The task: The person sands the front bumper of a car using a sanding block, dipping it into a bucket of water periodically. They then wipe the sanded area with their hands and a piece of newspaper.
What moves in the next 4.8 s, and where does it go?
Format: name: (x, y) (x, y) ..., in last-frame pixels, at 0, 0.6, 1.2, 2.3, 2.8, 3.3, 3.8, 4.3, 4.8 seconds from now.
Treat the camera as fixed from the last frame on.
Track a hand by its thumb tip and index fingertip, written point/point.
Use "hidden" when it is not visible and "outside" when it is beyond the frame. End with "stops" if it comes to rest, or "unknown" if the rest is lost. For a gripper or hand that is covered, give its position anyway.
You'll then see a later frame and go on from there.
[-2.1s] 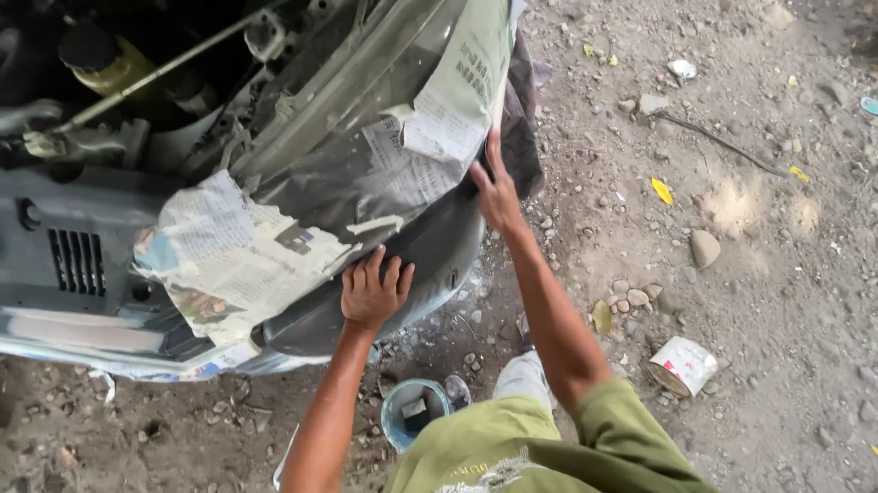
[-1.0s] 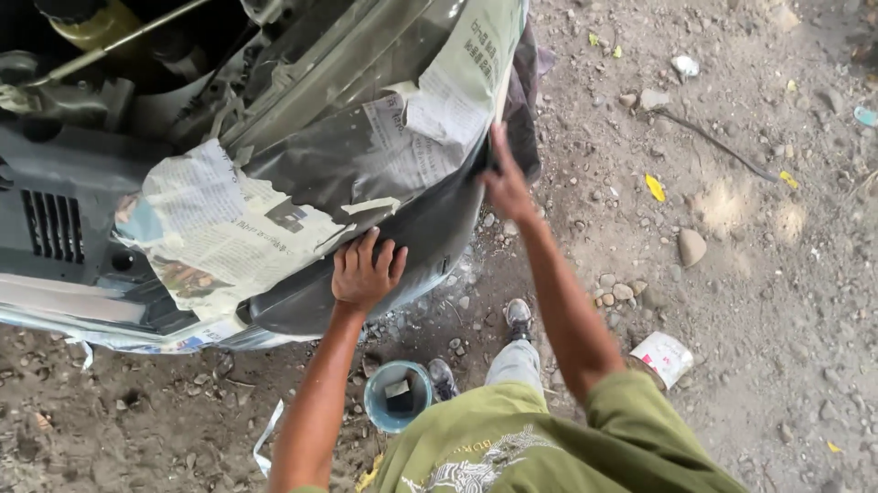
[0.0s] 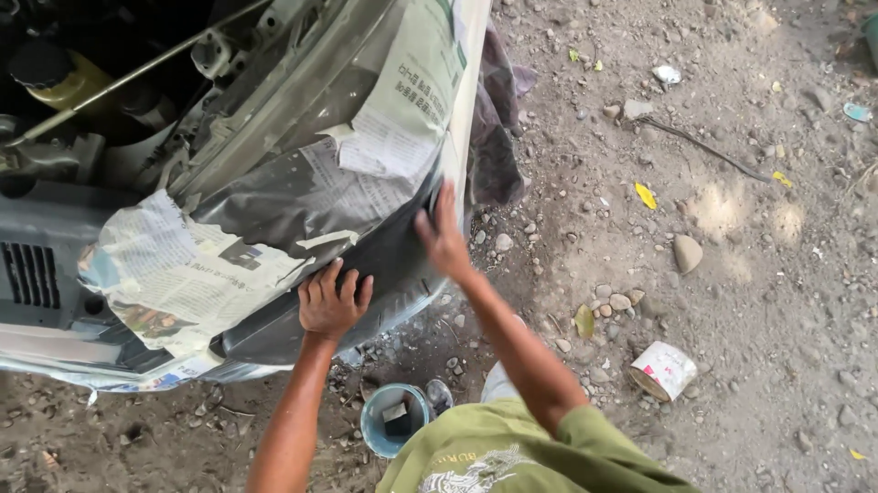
black sanding block: (436, 211) (431, 217) (441, 176) (439, 164) (416, 239) (434, 164) (417, 234) (432, 184) (427, 205)
left hand: (368, 275)/(351, 271) (390, 278)/(340, 261) stops
right hand: (418, 219)/(445, 182) (414, 225)/(440, 183) (422, 205)/(444, 165) (421, 193)/(444, 152) (418, 246)/(426, 188) (431, 208)/(436, 142) (423, 245)/(428, 185) (426, 220)/(436, 159) (430, 220)/(434, 163)

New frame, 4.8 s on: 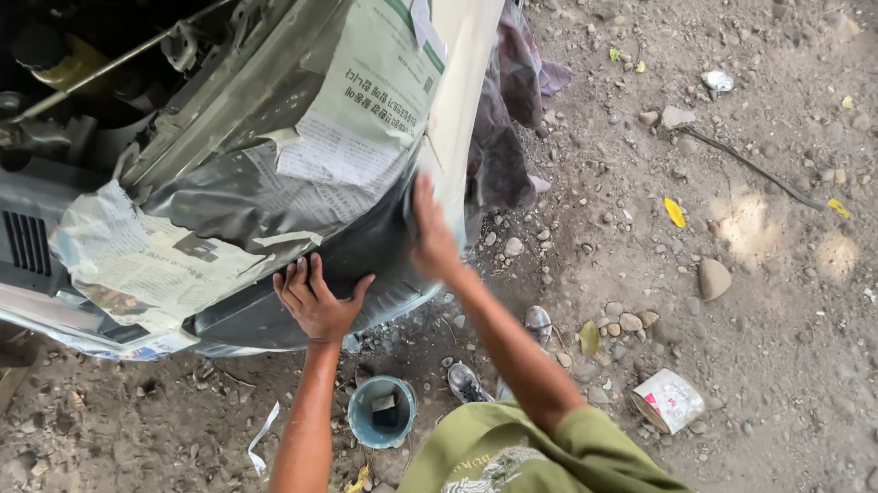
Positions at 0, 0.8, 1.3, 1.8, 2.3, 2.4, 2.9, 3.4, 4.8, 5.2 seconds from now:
black sanding block: (416, 211) (409, 228) (423, 184) (409, 229) (430, 190) (408, 251) (423, 198) (406, 230) (437, 233) (444, 205)
right hand: (420, 226)/(426, 170) (420, 226)/(426, 179) (426, 213)/(430, 160) (418, 236)/(422, 179) (428, 229)/(434, 174) (420, 260)/(424, 204) (428, 222)/(428, 164) (421, 237)/(413, 183) (438, 256)/(443, 203) (437, 216)/(451, 174)

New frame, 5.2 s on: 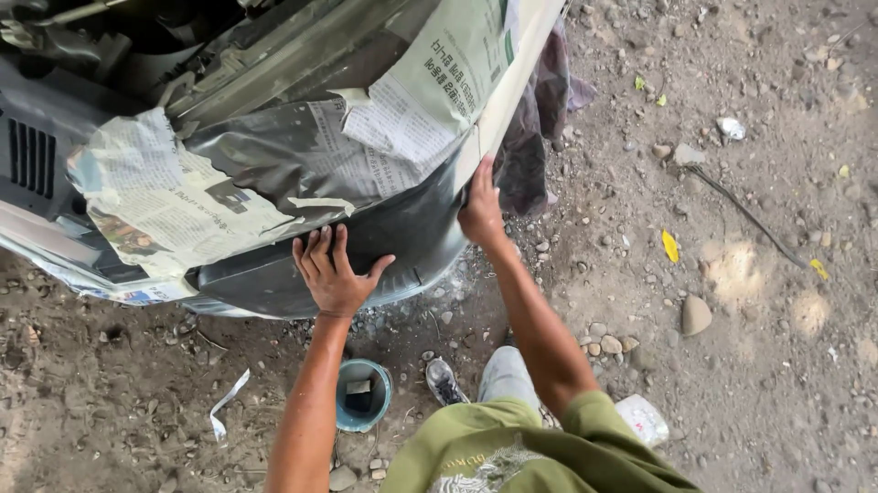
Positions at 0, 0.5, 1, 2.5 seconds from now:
black sanding block: (471, 192) (439, 223) (464, 181) (492, 278)
left hand: (393, 254)/(340, 227) (393, 253)/(342, 226) (395, 256)/(343, 227) (424, 276)/(407, 240)
right hand: (461, 202)/(483, 161) (444, 219)/(464, 171) (462, 201)/(476, 148) (493, 284)/(482, 257)

